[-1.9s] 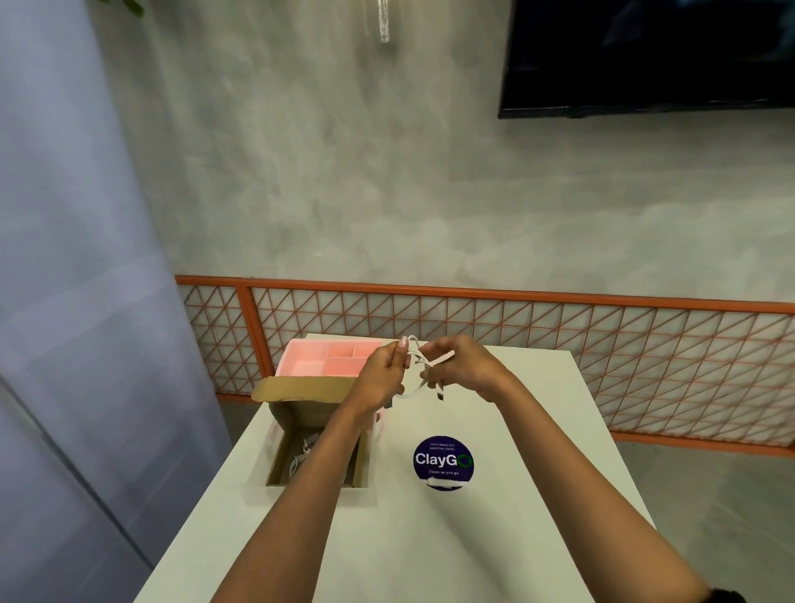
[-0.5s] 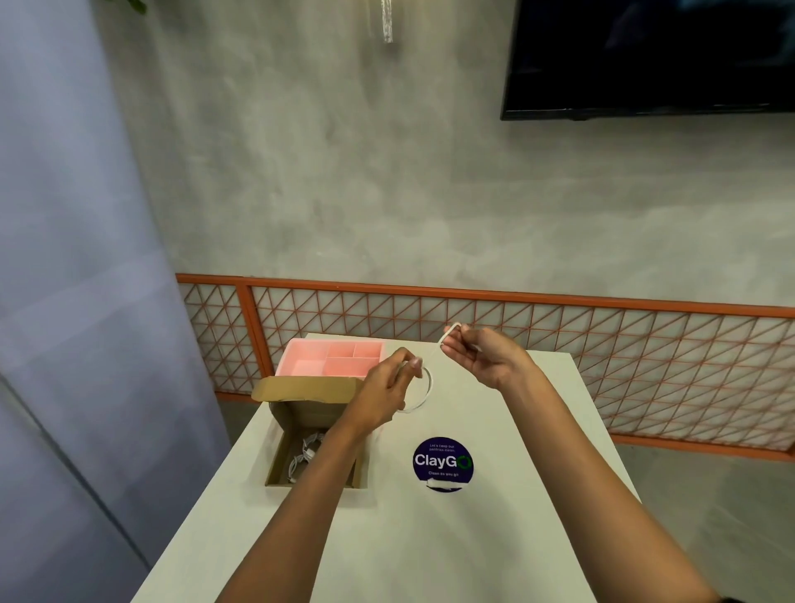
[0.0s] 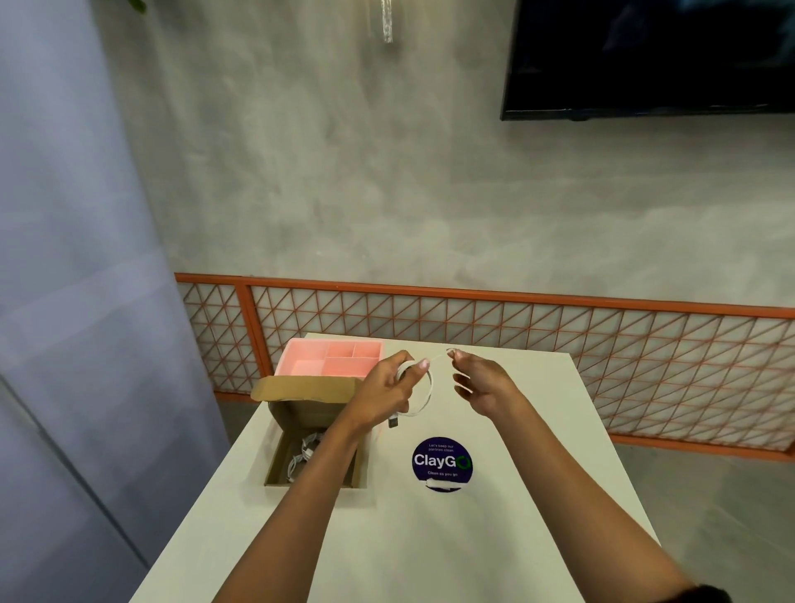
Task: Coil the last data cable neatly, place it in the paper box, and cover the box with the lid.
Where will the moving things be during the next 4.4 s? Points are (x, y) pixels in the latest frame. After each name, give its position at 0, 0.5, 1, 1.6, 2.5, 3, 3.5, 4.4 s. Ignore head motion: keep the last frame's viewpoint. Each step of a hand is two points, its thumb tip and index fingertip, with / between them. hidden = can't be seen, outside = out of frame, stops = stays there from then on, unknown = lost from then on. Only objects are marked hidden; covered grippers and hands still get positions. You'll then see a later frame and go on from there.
white data cable: (415, 384) (415, 379) (415, 374) (407, 370) (409, 354) (419, 370) (416, 365) (405, 362)
left hand: (428, 362)/(428, 371) (420, 352)/(418, 370) (413, 348)/(422, 355) (405, 346)/(412, 353) (421, 339)/(424, 341) (431, 347)/(432, 352) (420, 342)/(423, 347) (407, 345)/(408, 346)
right hand: (452, 357)/(441, 358) (437, 354)/(438, 358) (416, 353)/(406, 380) (419, 342)/(414, 350) (459, 325)/(447, 329) (446, 364)/(445, 366) (432, 349)/(421, 358) (424, 347)/(425, 352)

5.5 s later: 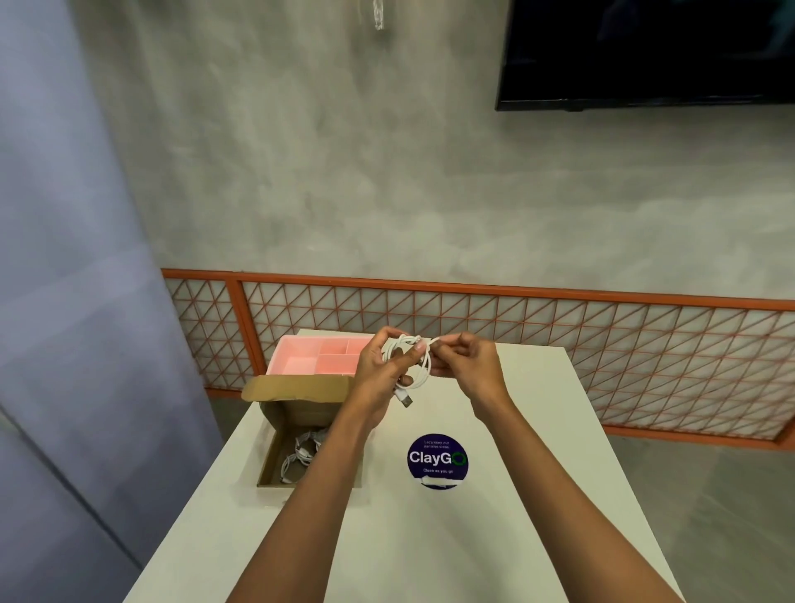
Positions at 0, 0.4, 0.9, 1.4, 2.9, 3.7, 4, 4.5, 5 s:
white data cable: (409, 361) (397, 362) (402, 366) (400, 353) (400, 353) (380, 413) (352, 446) (315, 437) (309, 444)
left hand: (425, 347)/(412, 344) (413, 344)/(397, 345) (422, 352)/(401, 356) (414, 335)/(391, 339) (386, 341)/(382, 335) (372, 410)/(365, 404) (344, 440)/(339, 438) (310, 434)/(302, 432) (305, 446)/(296, 445)
right hand: (434, 345)/(433, 345) (413, 348)/(402, 368) (418, 364)/(426, 374) (434, 357)/(432, 357) (401, 362)/(408, 354) (388, 420)/(397, 415) (359, 458)/(369, 450) (320, 448)/(332, 444) (323, 446)/(326, 446)

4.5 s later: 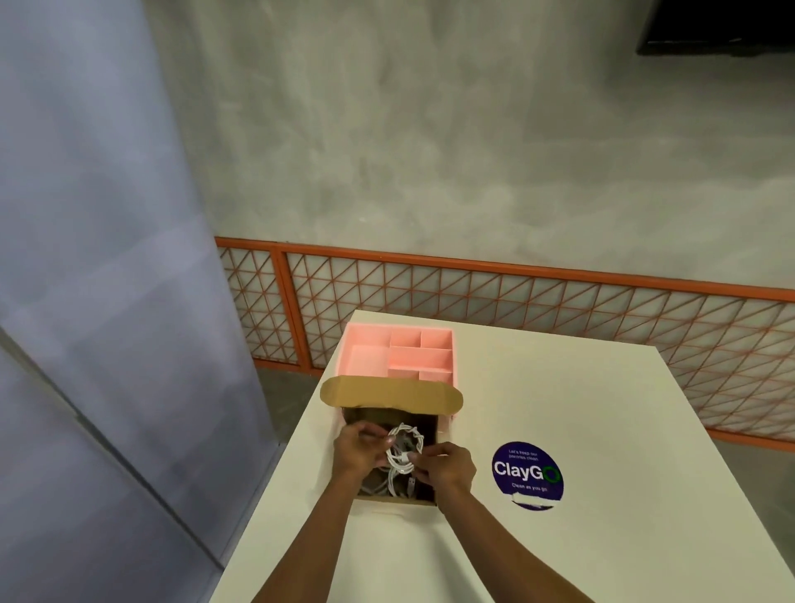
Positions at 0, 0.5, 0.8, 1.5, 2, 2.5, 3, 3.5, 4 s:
white data cable: (404, 449) (392, 451) (391, 459) (392, 469) (392, 469) (392, 469) hidden hidden hidden
brown cardboard box with hinged lid: (393, 426) (393, 426) (393, 426) (393, 426) (390, 425) (389, 428) (387, 453) stops
left hand: (394, 442)/(386, 439) (383, 450)/(374, 450) (383, 467)/(372, 464) (366, 449)/(359, 451) (352, 412)/(310, 373) (325, 415)/(332, 394) (342, 478)/(332, 466) (342, 479)/(332, 464) (354, 478)/(332, 493)
right hand: (406, 459)/(421, 456) (405, 453)/(407, 453) (392, 472)/(404, 467) (421, 467)/(423, 458) (428, 413)/(456, 373) (447, 426)/(442, 389) (431, 493)/(428, 443) (426, 494)/(428, 457) (435, 494)/(428, 475)

